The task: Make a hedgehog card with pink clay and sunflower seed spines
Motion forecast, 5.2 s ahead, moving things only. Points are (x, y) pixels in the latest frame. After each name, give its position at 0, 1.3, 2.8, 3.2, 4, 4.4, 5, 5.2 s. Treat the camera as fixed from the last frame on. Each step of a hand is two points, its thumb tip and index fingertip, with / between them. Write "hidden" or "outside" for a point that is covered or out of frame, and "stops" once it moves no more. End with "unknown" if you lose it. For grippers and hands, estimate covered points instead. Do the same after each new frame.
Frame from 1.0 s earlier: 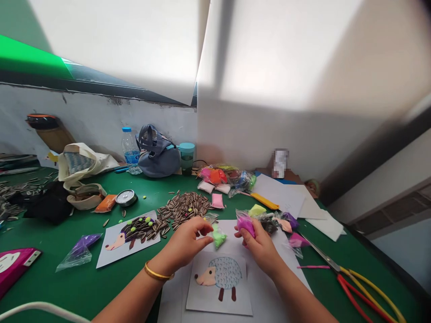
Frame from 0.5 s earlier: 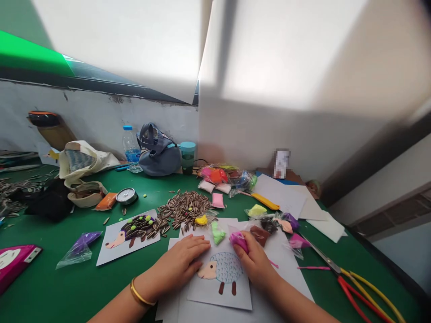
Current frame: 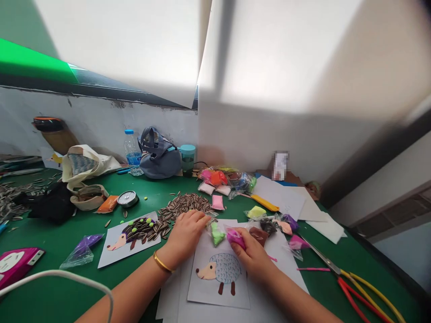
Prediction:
plastic bag of pink clay: (236, 238) (242, 235) (230, 236) (225, 238) stops
left hand: (200, 229)/(212, 222) (225, 267)/(225, 241) (220, 238)/(221, 237) (222, 241)/(225, 235) (226, 248)/(228, 238) (225, 245)/(227, 240) (221, 240)/(219, 243) (219, 237)/(217, 243)
right hand: (232, 243)/(228, 234) (238, 238)/(235, 231) (226, 242)/(223, 234) (225, 242)/(219, 237) (225, 243)/(224, 245) (225, 245)/(224, 250) (223, 242)/(224, 241) (220, 244)/(225, 237)

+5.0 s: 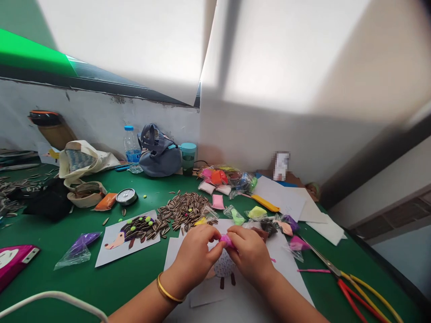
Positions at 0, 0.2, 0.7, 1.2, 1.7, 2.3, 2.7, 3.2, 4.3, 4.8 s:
plastic bag of pink clay: (227, 240) (227, 241) (225, 237) (228, 240) (225, 238) (227, 242) (233, 239) (234, 243) hidden (241, 211)
piece of pink clay: hidden hidden hidden hidden hidden (218, 237) (213, 228) hidden (215, 234) hidden
left hand: (223, 241)/(220, 243) (221, 237)/(218, 244) (222, 241)/(226, 232) (222, 241)/(223, 230) (220, 237)/(223, 226) (220, 243)/(224, 232) (215, 232)/(220, 223) (224, 244)/(227, 237) (225, 234)/(228, 225) (240, 240)/(240, 221)
right hand: (224, 242)/(226, 241) (221, 244)/(226, 237) (229, 240)/(225, 240) (225, 244)/(225, 241) (228, 243)/(225, 246) (228, 246)/(225, 247) (230, 242)/(228, 246) (222, 247)/(224, 242) (237, 222)/(235, 199) (194, 293)/(191, 230)

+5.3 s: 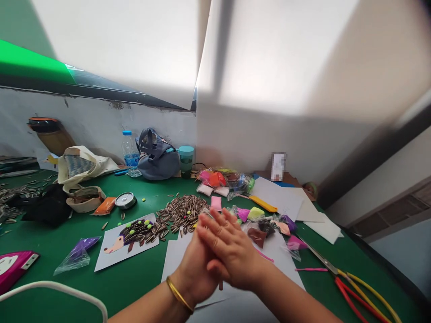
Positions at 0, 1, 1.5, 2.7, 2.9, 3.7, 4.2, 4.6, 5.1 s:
hedgehog card with drawn spines: (220, 289) (220, 289) (220, 289) (211, 271) (214, 274) stops
piece of pink clay: hidden hidden (220, 245) (198, 230) (203, 235) (223, 248) (221, 249) (219, 254) (218, 255)
left hand: (218, 222)/(238, 214) (228, 246)/(229, 242) (225, 244)/(228, 235) (203, 228)/(204, 225) (208, 234)/(207, 226) (224, 254)/(225, 242) (221, 253)/(221, 243) (220, 251)/(221, 253) (219, 251)/(220, 250)
right hand: (198, 281)/(192, 233) (242, 249)/(230, 225) (238, 253)/(229, 233) (238, 251)/(231, 243) (236, 243)/(230, 234) (222, 252)/(223, 255) (218, 255)/(213, 251) (216, 262)/(212, 258) (216, 260)/(215, 260)

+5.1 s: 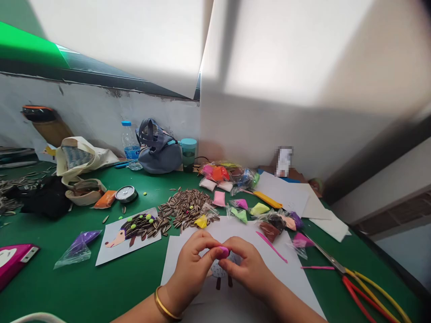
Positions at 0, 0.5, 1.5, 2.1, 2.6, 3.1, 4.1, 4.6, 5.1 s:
left hand: (224, 249)/(225, 248) (221, 246)/(223, 242) (225, 252)/(226, 240) (226, 254)/(226, 240) (224, 258)/(228, 244) (225, 253)/(225, 245) (221, 247)/(222, 238) (225, 252)/(225, 245) (223, 248)/(224, 247)

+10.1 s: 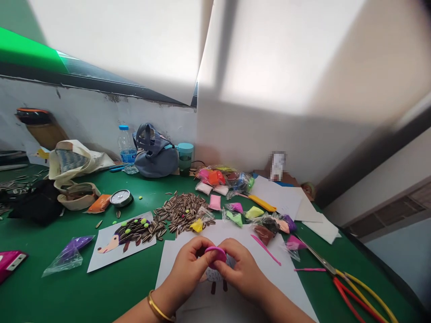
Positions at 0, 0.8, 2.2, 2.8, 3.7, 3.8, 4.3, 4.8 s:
right hand: (215, 259)/(216, 263) (219, 259)/(220, 263) (219, 253)/(220, 260) (219, 258)/(221, 265) (220, 251)/(221, 259) (218, 254)/(219, 259) (219, 259)/(220, 263) (220, 252)/(222, 257)

